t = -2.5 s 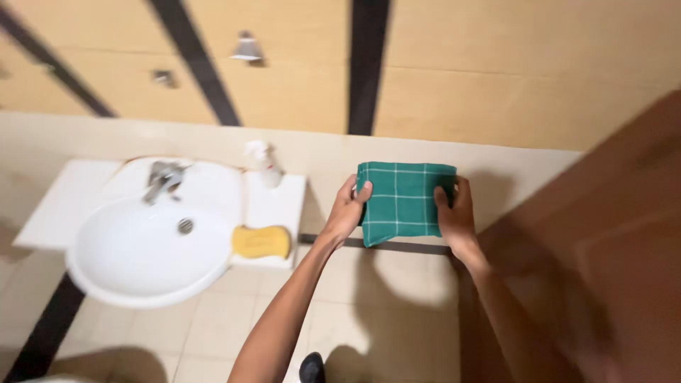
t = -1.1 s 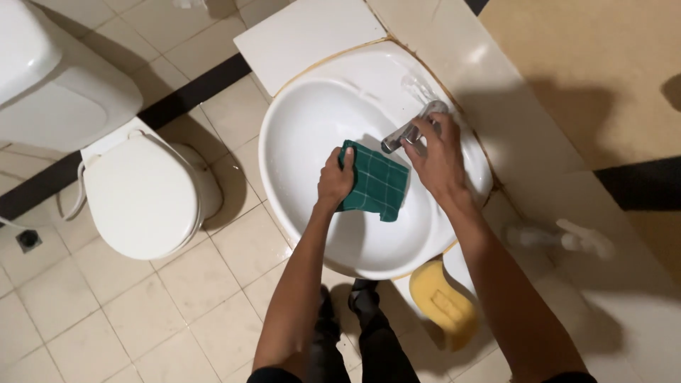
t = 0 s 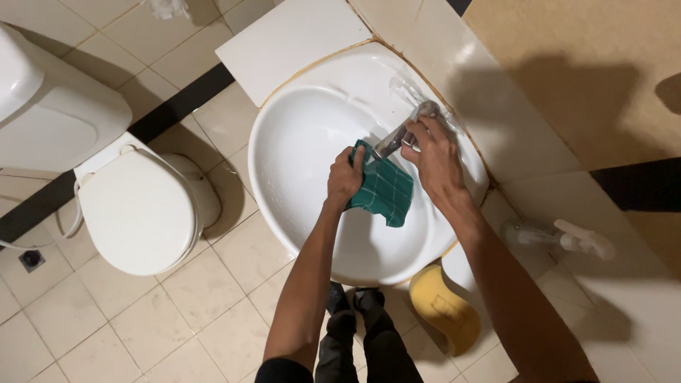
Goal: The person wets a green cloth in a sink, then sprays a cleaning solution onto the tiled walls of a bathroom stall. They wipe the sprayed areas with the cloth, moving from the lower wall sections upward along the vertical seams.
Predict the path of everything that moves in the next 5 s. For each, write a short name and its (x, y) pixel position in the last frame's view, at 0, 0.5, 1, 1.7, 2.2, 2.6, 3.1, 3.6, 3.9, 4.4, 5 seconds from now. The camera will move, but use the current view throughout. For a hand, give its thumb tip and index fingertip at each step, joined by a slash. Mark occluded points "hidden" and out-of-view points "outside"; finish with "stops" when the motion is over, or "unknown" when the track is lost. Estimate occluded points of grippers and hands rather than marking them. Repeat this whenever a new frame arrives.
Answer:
green checked cloth: (381, 187) (368, 181) (347, 167) (344, 167) (351, 158) (358, 183) (362, 171) (349, 171) (363, 177) (370, 179) (347, 184)
chrome faucet lever: (419, 122) (420, 123) (420, 123) (420, 123) (420, 123) (420, 123) (420, 123) (420, 123) (420, 123) (416, 125) (403, 130)
left hand: (361, 147)/(362, 160) (350, 148)/(353, 161) (317, 163)/(322, 158) (334, 162)/(340, 162) (333, 159)/(343, 156) (346, 161)/(341, 163) (351, 157)/(343, 153) (351, 162)/(351, 161) (350, 163)/(351, 160) (366, 160)/(362, 156) (342, 178)/(342, 174)
right hand: (405, 152)/(408, 125) (383, 186)/(399, 169) (368, 170)/(380, 159) (363, 171)/(373, 156) (387, 173)/(392, 154) (365, 168)/(372, 161) (358, 177)/(371, 150) (371, 180)/(359, 167) (405, 167)/(418, 141) (397, 161)/(392, 141) (353, 211)/(381, 183)

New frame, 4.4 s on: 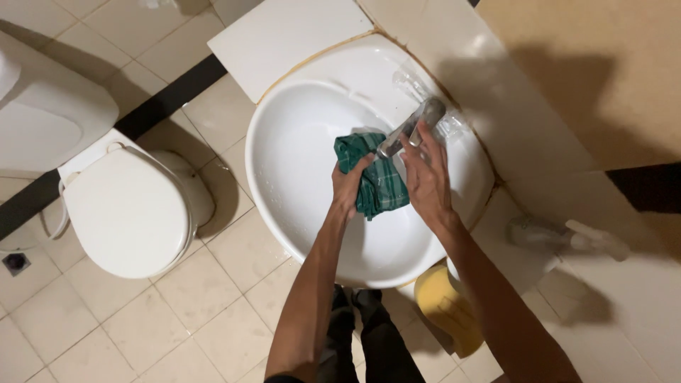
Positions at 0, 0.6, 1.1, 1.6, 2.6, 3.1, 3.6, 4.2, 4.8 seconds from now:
green checked cloth: (376, 176) (352, 181) (331, 182) (338, 180) (356, 177) (361, 192) (365, 193) (360, 186) (363, 182)
left hand: (372, 157)/(367, 153) (347, 175)/(346, 170) (333, 181)/(321, 161) (333, 204)/(313, 140) (332, 177)/(340, 161) (333, 194)/(342, 180) (340, 181)/(355, 168) (337, 204)/(342, 182) (334, 179)/(349, 164)
right hand: (406, 158)/(401, 137) (359, 209)/(387, 180) (324, 225)/(342, 167) (361, 208)/(359, 166) (363, 199)/(360, 165) (359, 222)/(368, 171) (360, 226)/(362, 203) (372, 205)/(369, 172) (367, 207)/(366, 182)

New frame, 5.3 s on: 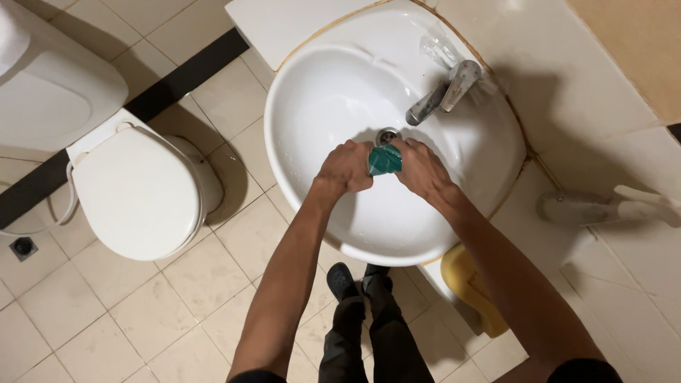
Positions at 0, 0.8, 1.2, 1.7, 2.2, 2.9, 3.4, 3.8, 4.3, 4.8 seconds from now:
green checked cloth: (385, 160) (378, 165) (384, 172) (438, 161) (498, 207) (597, 283) (600, 317) (554, 284) (561, 271) (557, 263)
left hand: (356, 176)/(364, 166) (361, 192)/(357, 183) (364, 194)/(365, 165) (402, 158)/(409, 129) (470, 163)/(477, 123) (550, 207)/(534, 187) (548, 293)/(531, 218) (520, 272)/(507, 236) (529, 269)/(501, 240) (522, 278)/(523, 240)
right hand: (400, 168)/(395, 149) (398, 162)/(388, 149) (402, 184)/(393, 156) (426, 199)/(449, 160) (485, 195)/(493, 166) (587, 220)/(636, 192) (628, 253)/(627, 215) (559, 255)/(579, 237) (562, 262)/(567, 241) (530, 277)/(540, 242)

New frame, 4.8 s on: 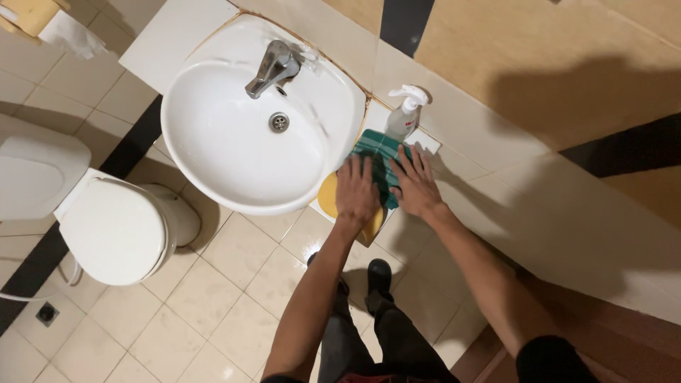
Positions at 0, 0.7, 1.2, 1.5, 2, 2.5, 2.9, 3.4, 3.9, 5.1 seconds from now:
clear spray bottle with white trigger: (404, 116) (404, 116) (404, 116) (404, 116) (384, 107) (197, 130) outside outside outside outside
left hand: (376, 188)/(366, 158) (380, 188)/(372, 161) (379, 188)/(371, 161) (392, 154)/(374, 130) (392, 110)/(387, 89) (203, 122)/(196, 92) outside outside outside outside
right hand: (394, 189)/(391, 159) (391, 185)/(390, 153) (390, 185)/(390, 155) (413, 147)/(411, 129) (406, 104)/(396, 92) (190, 87)/(175, 45) outside outside outside unknown

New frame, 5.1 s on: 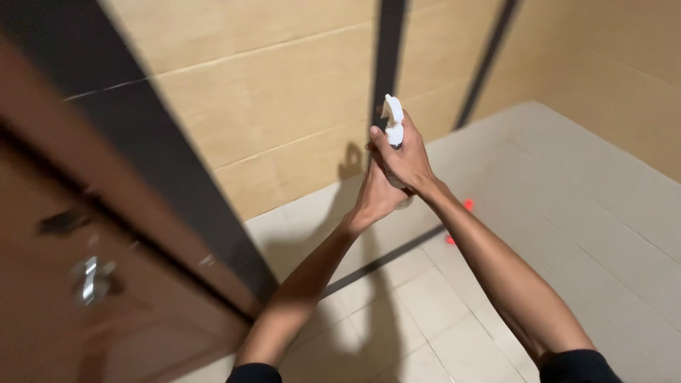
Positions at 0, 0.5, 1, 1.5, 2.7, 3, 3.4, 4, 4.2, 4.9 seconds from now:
clear spray bottle with white trigger: (396, 152) (267, 162) (295, 196) (287, 185) (366, 144) (401, 127) (447, 106) (473, 104) (499, 97) (526, 99)
left hand: (418, 182)/(400, 145) (303, 186)/(268, 158) (333, 222)/(281, 185) (325, 215)/(275, 174) (393, 171)/(360, 132) (426, 157)/(393, 119) (470, 140)/(436, 93) (494, 136)/(464, 92) (521, 130)/(489, 89) (543, 130)/(519, 86)
right hand: (373, 128)/(379, 112) (227, 148)/(228, 132) (256, 179)/(260, 169) (253, 159)/(261, 162) (343, 110)/(349, 121) (384, 96)/(384, 97) (435, 74)/(434, 73) (464, 71)/(463, 86) (495, 65)/(492, 62) (522, 63)/(522, 79)

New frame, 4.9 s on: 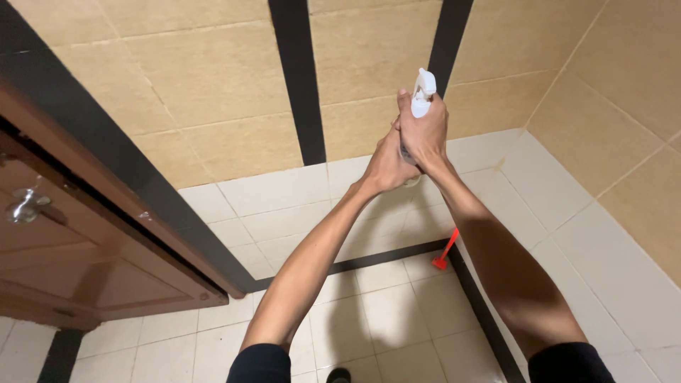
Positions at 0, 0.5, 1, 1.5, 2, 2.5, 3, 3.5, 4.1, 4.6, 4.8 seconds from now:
clear spray bottle with white trigger: (416, 130) (471, 121) (479, 114) (530, 116) (550, 127) (497, 122) (377, 143) (261, 197) (189, 263) (181, 272) (192, 267)
left hand: (426, 167)/(411, 114) (477, 161)/(469, 110) (486, 154)/(478, 103) (532, 152)/(535, 105) (546, 166)/(557, 117) (513, 148)/(500, 116) (394, 136)/(375, 122) (269, 172)/(239, 155) (189, 238)/(172, 224) (185, 246)/(174, 244) (198, 244)/(187, 231)
right hand: (401, 90)/(406, 107) (463, 87)/(469, 75) (474, 76)/(470, 91) (531, 77)/(536, 76) (553, 83)/(544, 108) (508, 115)/(523, 98) (370, 184)/(379, 138) (263, 236)/(261, 188) (170, 305)/(176, 254) (163, 315)/(169, 264) (173, 312)/(183, 258)

